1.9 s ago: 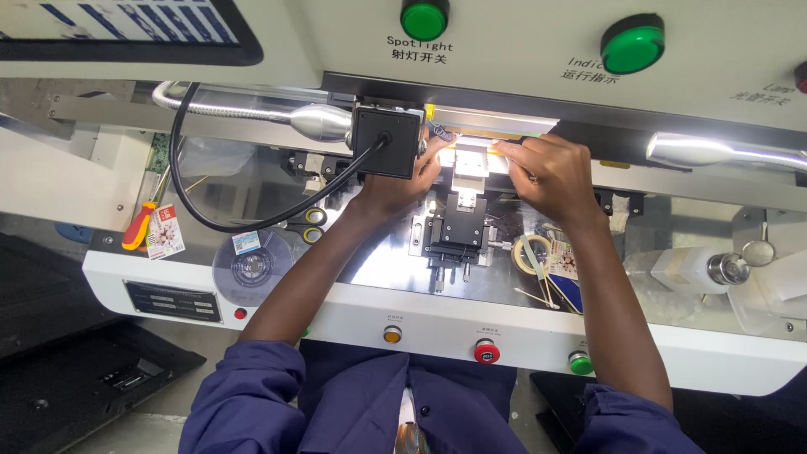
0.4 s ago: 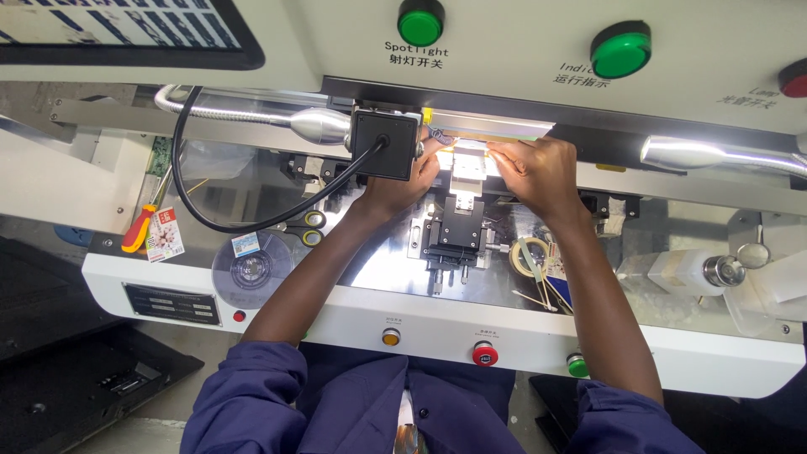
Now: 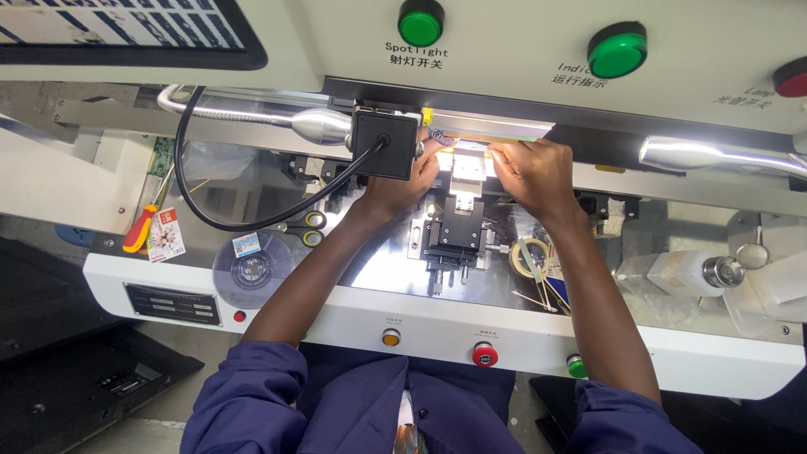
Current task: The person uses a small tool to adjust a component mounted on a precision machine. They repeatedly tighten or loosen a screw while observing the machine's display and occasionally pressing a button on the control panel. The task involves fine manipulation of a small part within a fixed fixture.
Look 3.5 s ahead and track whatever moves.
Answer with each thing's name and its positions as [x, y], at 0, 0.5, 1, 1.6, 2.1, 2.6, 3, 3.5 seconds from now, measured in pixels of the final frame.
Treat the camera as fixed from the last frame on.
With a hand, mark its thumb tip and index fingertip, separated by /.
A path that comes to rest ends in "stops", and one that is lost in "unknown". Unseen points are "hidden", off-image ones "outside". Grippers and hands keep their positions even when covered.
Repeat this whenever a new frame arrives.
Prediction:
left hand: [430, 148]/[442, 152] [429, 150]/[446, 148] [432, 151]/[451, 147] [430, 151]/[446, 147] [431, 150]/[457, 145] stops
right hand: [493, 150]/[499, 157] [494, 154]/[487, 151] stops

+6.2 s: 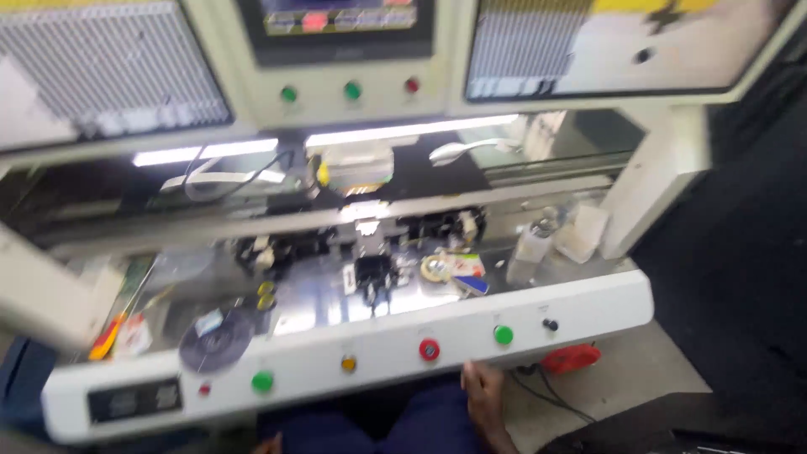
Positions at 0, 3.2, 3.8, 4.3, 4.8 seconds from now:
right hand: [466, 367]/[467, 394] [378, 293]/[381, 316] stops

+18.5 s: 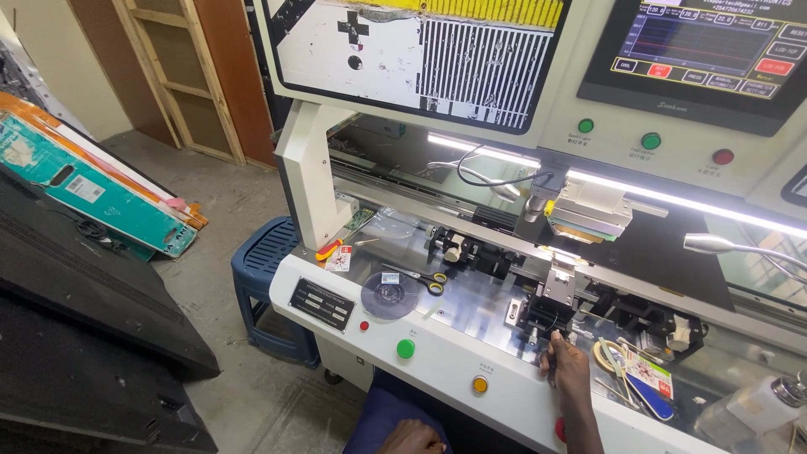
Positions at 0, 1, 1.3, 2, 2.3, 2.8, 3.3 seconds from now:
right hand: [555, 331]/[548, 354] [553, 332]/[546, 355] [553, 332]/[545, 354] [556, 331]/[547, 354] [565, 331]/[544, 350] [591, 331]/[584, 333] [587, 329]/[579, 328]

